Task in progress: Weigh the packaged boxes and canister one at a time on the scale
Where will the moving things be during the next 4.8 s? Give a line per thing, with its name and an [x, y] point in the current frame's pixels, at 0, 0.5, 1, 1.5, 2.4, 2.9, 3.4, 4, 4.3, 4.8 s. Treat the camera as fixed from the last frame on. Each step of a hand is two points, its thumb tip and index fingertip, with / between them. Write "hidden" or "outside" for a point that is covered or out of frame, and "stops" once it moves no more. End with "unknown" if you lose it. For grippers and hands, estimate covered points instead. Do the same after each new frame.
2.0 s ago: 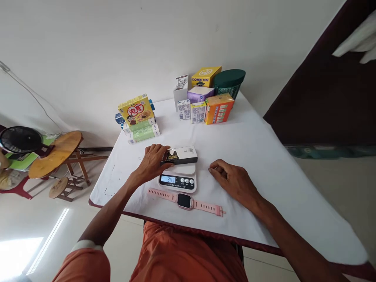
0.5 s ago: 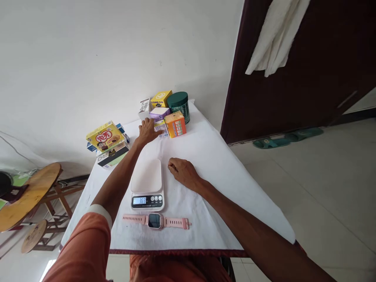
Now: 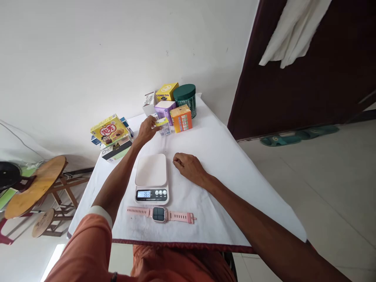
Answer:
small yellow-topped carton: [163, 127] [145, 165] [147, 164] [116, 138] stops
small white and blue carton: [154, 124] [154, 124] [154, 124] [154, 124] [154, 124] [154, 124] [157, 122] [147, 165] [146, 165] [134, 164]
left hand: [160, 128]/[156, 124] [142, 163]/[136, 157] [147, 168]/[144, 157] [116, 139]/[111, 133] [119, 137]/[109, 132] [152, 126]/[142, 115] [161, 124]/[155, 120] [146, 166]/[142, 162] [149, 173]/[143, 158] [131, 170]/[126, 167]

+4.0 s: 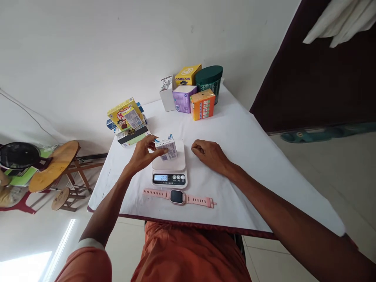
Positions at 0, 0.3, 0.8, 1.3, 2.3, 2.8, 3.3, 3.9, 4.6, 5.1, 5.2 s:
small white and blue carton: [167, 150] [166, 150] [153, 148] [118, 129] [122, 126] stops
orange wrapped pack: [203, 105] [203, 105] [203, 105] [203, 105] [204, 105] [206, 107] [176, 124] [164, 151] [128, 146] [125, 147] [125, 148]
left hand: [168, 150]/[162, 146] [170, 157]/[164, 142] [151, 153]/[145, 150] [119, 129]/[114, 130] [205, 112]/[196, 96] [206, 111]/[205, 97] [179, 126]/[171, 111] [167, 156]/[160, 133] [129, 147]/[119, 140] [125, 150]/[117, 141] [125, 150]/[114, 139]

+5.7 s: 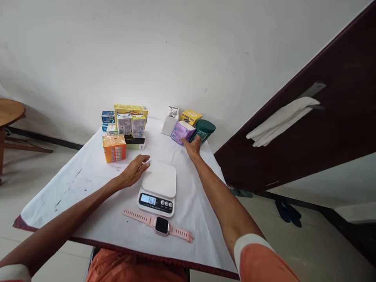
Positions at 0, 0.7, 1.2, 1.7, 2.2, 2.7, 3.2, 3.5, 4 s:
purple tissue pack: [182, 132] [178, 131] [177, 147] [171, 170] [167, 147] [137, 147] stops
white Super Meal box: [170, 121] [170, 121] [170, 121] [170, 121] [170, 121] [170, 121] [168, 121] [169, 119] [172, 132]
left hand: [150, 163]/[152, 160] [151, 162]/[154, 158] [150, 163]/[153, 159] [148, 161]/[153, 162] [150, 169]/[151, 166] [150, 168]/[148, 170] [149, 165]/[148, 169] stops
right hand: [181, 138]/[193, 134] [174, 134]/[186, 132] [177, 155]/[183, 145] [171, 186]/[181, 163] [168, 153]/[178, 140] [139, 152]/[143, 140] [162, 119]/[176, 120] [162, 119]/[174, 117] [180, 130]/[188, 127]

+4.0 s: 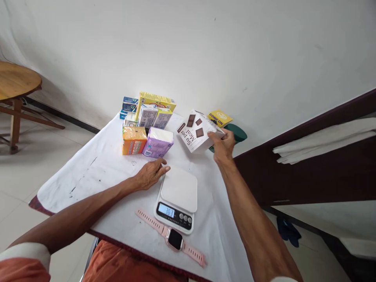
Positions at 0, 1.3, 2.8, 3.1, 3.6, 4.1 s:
white Super Meal box: [197, 132] [203, 186] [134, 152] stops
dark green canister: [234, 134] [234, 134] [226, 139] [225, 141] [227, 167] [200, 180]
left hand: [168, 166]/[167, 167] [188, 194]/[185, 161] [141, 179]/[145, 168] [157, 194]/[159, 178] stops
right hand: [208, 132]/[218, 130] [229, 182]/[219, 182] [221, 134]/[242, 135] [218, 139]/[238, 140] [222, 171]/[231, 156] [197, 195]/[208, 169]

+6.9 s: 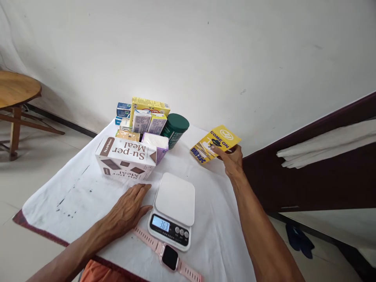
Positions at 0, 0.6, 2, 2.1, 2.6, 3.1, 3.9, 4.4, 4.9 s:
white Super Meal box: [126, 159] [126, 159] [126, 159] [126, 159] [126, 159] [130, 163] [190, 174] [204, 205] [196, 194]
yellow COME ON box: [215, 146] [194, 188] [135, 208] [115, 202] [100, 186] [106, 180] [104, 175] [107, 158] [107, 158]
left hand: [149, 204]/[153, 188] [147, 207]/[152, 192] [130, 241]/[118, 179] [111, 230]/[98, 177] [101, 211]/[89, 166] [104, 211]/[100, 179] [109, 204]/[103, 185] [109, 184]/[100, 168] [110, 207]/[103, 198]
right hand: [213, 149]/[228, 145] [193, 214]/[205, 183] [228, 193]/[212, 189] [225, 193]/[211, 189] [174, 189]/[177, 171] [134, 174]/[147, 144] [203, 183]/[216, 159] [215, 213]/[223, 187] [217, 227]/[231, 188]

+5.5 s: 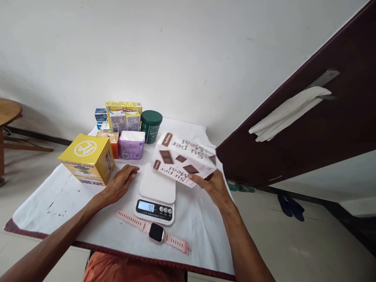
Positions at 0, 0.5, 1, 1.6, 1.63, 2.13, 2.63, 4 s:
white Super Meal box: [184, 161] [188, 136] [187, 132] [185, 128] stops
left hand: [134, 175]/[138, 172] [134, 175]/[139, 171] [137, 175]/[140, 170] [137, 175]/[140, 170] [137, 175]/[140, 170] [137, 178]/[139, 171] [135, 181]/[140, 173] [134, 183]/[138, 176]
right hand: [188, 174]/[192, 160] [188, 146]/[195, 143] unknown

